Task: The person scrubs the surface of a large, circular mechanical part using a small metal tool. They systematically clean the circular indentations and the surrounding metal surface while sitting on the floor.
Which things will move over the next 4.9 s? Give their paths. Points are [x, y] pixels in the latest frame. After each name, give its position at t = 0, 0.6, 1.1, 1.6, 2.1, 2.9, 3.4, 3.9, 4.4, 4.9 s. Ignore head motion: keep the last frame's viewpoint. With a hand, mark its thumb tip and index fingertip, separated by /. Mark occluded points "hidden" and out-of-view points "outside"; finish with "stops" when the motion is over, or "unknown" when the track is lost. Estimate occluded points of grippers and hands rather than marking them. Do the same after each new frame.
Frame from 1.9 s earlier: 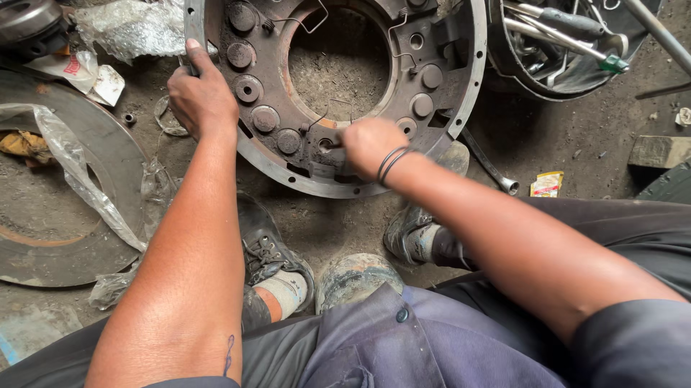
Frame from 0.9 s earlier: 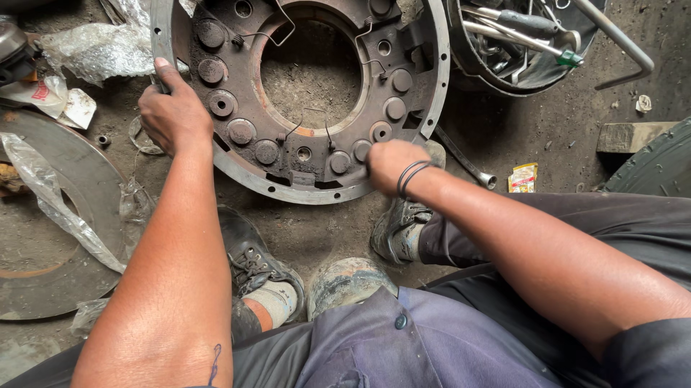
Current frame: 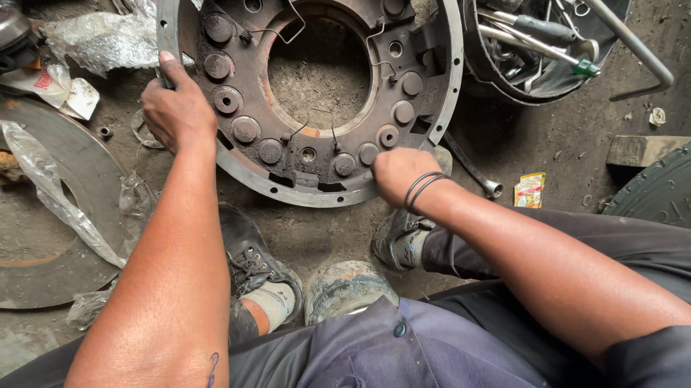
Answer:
small metal scraping tool: [373, 172] [334, 185] [338, 188] [324, 186] [327, 185] [324, 183] [369, 168] [375, 162] [369, 163] [363, 176]
right hand: [385, 183]/[388, 180] [352, 196]/[341, 192] [357, 197]/[354, 197] [342, 197]/[344, 197] [347, 193]/[349, 193] [328, 190]/[327, 190] [378, 176]/[382, 173] [386, 163]/[391, 153] [378, 174]/[366, 170] [380, 184]/[383, 181]

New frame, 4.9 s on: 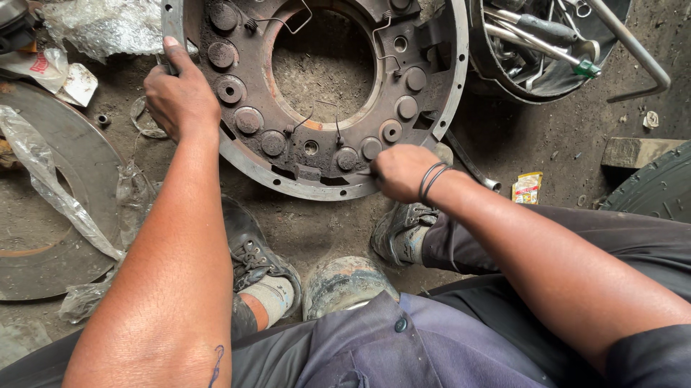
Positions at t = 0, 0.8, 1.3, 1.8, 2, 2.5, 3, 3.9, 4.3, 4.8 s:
small metal scraping tool: [367, 172] [383, 160] [381, 153] [380, 154] [360, 165] [380, 148] [381, 151] [374, 144] [355, 152] [352, 158]
right hand: [384, 181]/[386, 179] [404, 163]/[379, 159] [402, 148]/[377, 152] [398, 157]/[381, 153] [377, 169]/[353, 167] [396, 146]/[385, 141] [396, 145]/[399, 142] [384, 146]/[391, 139] [377, 150]/[380, 146] [367, 156]/[372, 158]

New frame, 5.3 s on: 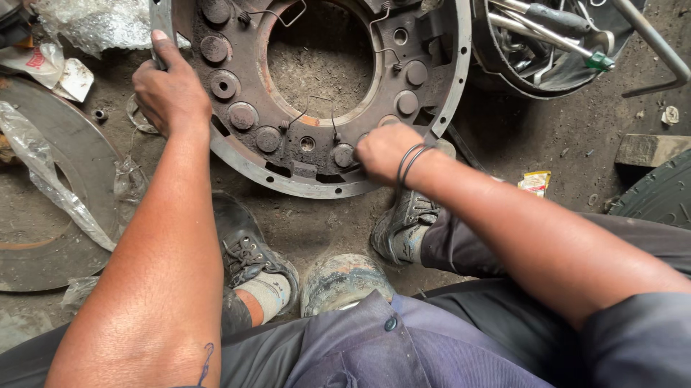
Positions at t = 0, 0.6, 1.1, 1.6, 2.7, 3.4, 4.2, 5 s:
small metal scraping tool: [357, 157] [374, 143] [357, 158] [348, 160] [349, 165] [379, 150] [376, 159] [381, 155]
left hand: [156, 35]/[185, 76] [157, 34]/[186, 79] [158, 34]/[184, 75] [160, 31]/[186, 76] [160, 31]/[182, 74] [159, 32]/[187, 76] [161, 34]/[187, 77] [159, 31]/[167, 68]
right hand: [371, 158]/[379, 160] [388, 150]/[391, 148] [373, 157]/[378, 159] [360, 156]/[366, 158] [366, 171]/[369, 168] [393, 160]/[381, 151] [393, 169]/[396, 168] [397, 165]/[399, 164]

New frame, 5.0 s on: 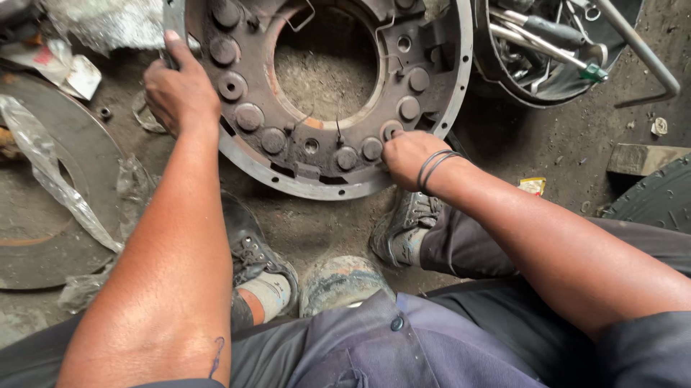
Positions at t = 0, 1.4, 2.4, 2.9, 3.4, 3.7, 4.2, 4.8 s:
small metal scraping tool: [384, 156] [358, 174] [346, 163] [356, 170] [353, 172] [381, 141] [378, 147] [370, 152]
left hand: [166, 28]/[172, 65] [167, 33]/[193, 76] stops
right hand: [400, 167]/[402, 166] [380, 163]/[382, 166] [364, 165]/[366, 166] [375, 158]/[378, 161] [366, 165]/[373, 165] [388, 145]/[396, 147] [395, 153]/[387, 147] [384, 159]/[380, 151]

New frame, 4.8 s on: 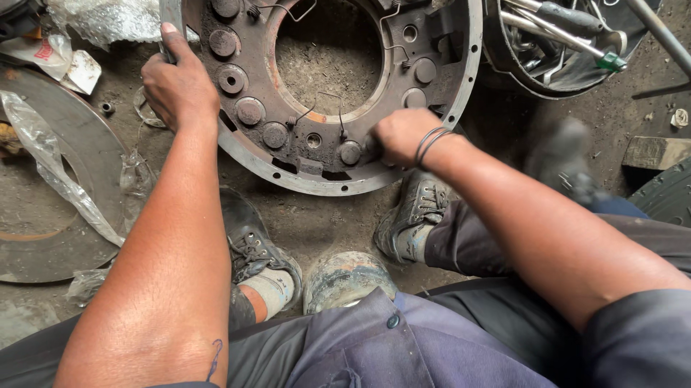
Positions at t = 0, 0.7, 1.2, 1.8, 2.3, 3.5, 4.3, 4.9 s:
small metal scraping tool: [373, 148] [358, 154] [377, 161] [396, 160] [387, 166] [434, 123] [436, 115] [431, 122]
right hand: [387, 155]/[383, 147] [373, 152]/[366, 151] [402, 163]/[400, 161] [416, 164]/[413, 159] [416, 172]/[415, 171] [448, 126]/[443, 119] [449, 129]/[444, 119] [436, 133]/[437, 128]

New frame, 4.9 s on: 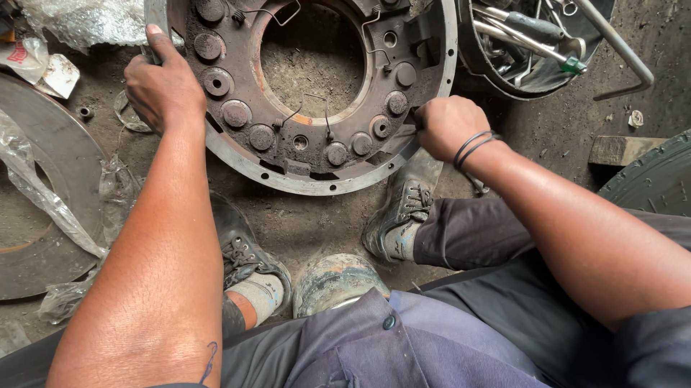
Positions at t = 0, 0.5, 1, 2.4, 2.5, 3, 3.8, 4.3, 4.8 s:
small metal scraping tool: [416, 124] [414, 115] [409, 127] [412, 121] [397, 146] [408, 127] [413, 120] [397, 138] [403, 132]
right hand: [422, 134]/[422, 130] [422, 132]/[420, 124] [418, 136]/[415, 127] [420, 134]/[421, 128] [412, 142]/[409, 136] [422, 131]/[420, 129] [425, 132]/[418, 122] [407, 141]/[404, 133] [405, 140]/[399, 133]

